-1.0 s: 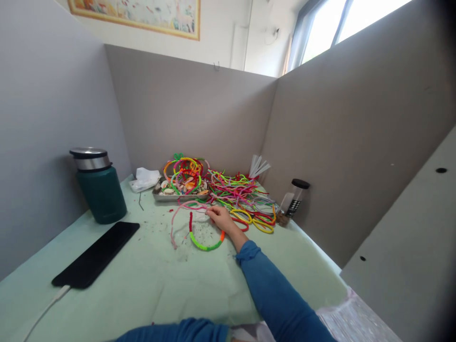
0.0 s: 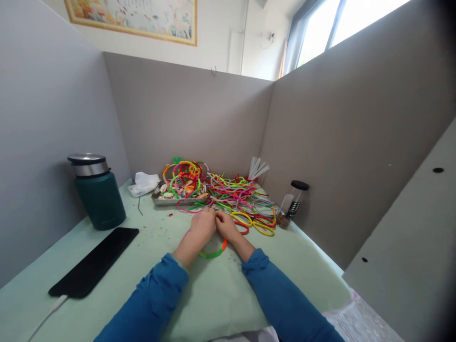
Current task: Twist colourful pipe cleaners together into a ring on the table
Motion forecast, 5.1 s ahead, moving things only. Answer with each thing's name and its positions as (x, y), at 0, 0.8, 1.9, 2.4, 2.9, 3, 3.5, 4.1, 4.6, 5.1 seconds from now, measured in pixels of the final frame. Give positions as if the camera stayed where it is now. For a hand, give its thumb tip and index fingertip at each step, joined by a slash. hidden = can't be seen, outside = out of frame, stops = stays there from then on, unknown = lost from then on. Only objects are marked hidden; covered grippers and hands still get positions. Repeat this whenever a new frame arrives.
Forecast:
multicoloured pipe cleaner ring: (211, 256) (212, 253) (215, 249) (212, 245) (207, 244) (208, 244) (212, 244) (215, 242) (211, 248) (213, 246)
light pink pipe cleaner: (190, 212) (211, 211) (187, 260) (191, 253) (197, 251) (197, 251) (197, 249) (198, 249) (209, 215) (211, 211)

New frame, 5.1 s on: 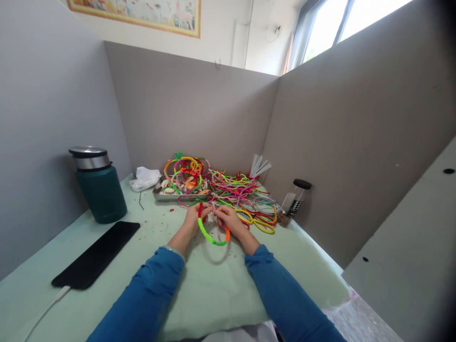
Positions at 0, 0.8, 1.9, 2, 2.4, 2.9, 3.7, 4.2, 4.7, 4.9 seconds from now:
light pink pipe cleaner: (213, 207) (215, 202) (214, 215) (213, 215) (214, 239) (216, 236) (218, 227) (217, 230) (218, 233) (218, 235)

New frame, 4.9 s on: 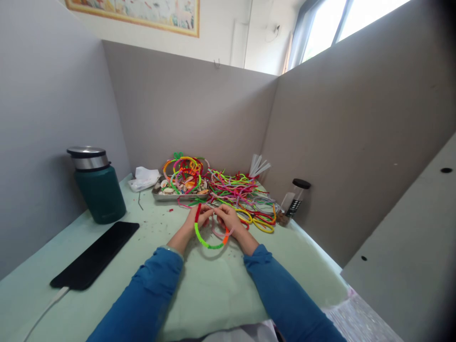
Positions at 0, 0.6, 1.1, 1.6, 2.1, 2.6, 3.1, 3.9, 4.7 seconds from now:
multicoloured pipe cleaner ring: (211, 247) (207, 249) (205, 251) (202, 252) (205, 252) (205, 251) stops
light pink pipe cleaner: (217, 235) (212, 231) (211, 213) (212, 212) (212, 213) (218, 215) (217, 215) (228, 229) (222, 221)

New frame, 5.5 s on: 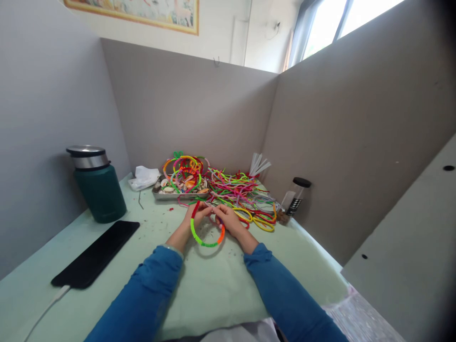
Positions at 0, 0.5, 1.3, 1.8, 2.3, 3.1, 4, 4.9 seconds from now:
multicoloured pipe cleaner ring: (207, 245) (212, 241) (215, 234) (207, 241) (206, 243) (208, 245) stops
light pink pipe cleaner: (217, 217) (215, 215) (214, 212) (215, 214) (215, 214) (213, 210) (217, 210) (213, 207)

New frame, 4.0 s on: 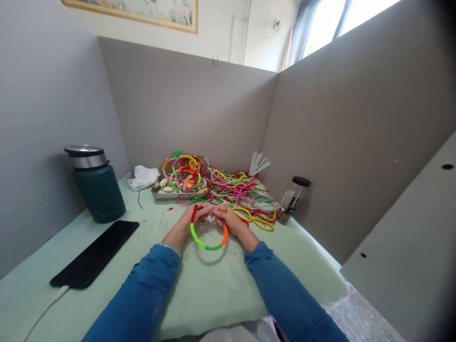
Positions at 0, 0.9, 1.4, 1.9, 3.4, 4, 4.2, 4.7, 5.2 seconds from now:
light pink pipe cleaner: (217, 209) (212, 206) (210, 207) (209, 206) (219, 203) (214, 203) (213, 204) (215, 202) (227, 207)
right hand: (213, 212)/(214, 216) (209, 211)/(209, 213) (215, 208)/(216, 210) (214, 210)/(213, 211) (228, 198)/(226, 193) (212, 211)/(213, 214) stops

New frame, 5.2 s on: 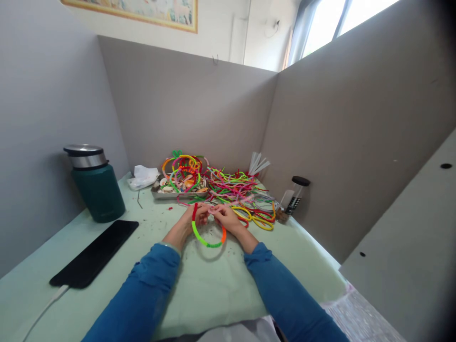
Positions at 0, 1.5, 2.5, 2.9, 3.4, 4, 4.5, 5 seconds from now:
multicoloured pipe cleaner ring: (209, 245) (209, 244) (211, 244) (213, 246) (213, 246) (213, 249) (214, 252) (214, 260)
light pink pipe cleaner: (227, 206) (214, 237) (212, 236) (204, 235) (203, 237) (195, 241) (195, 240) (199, 243)

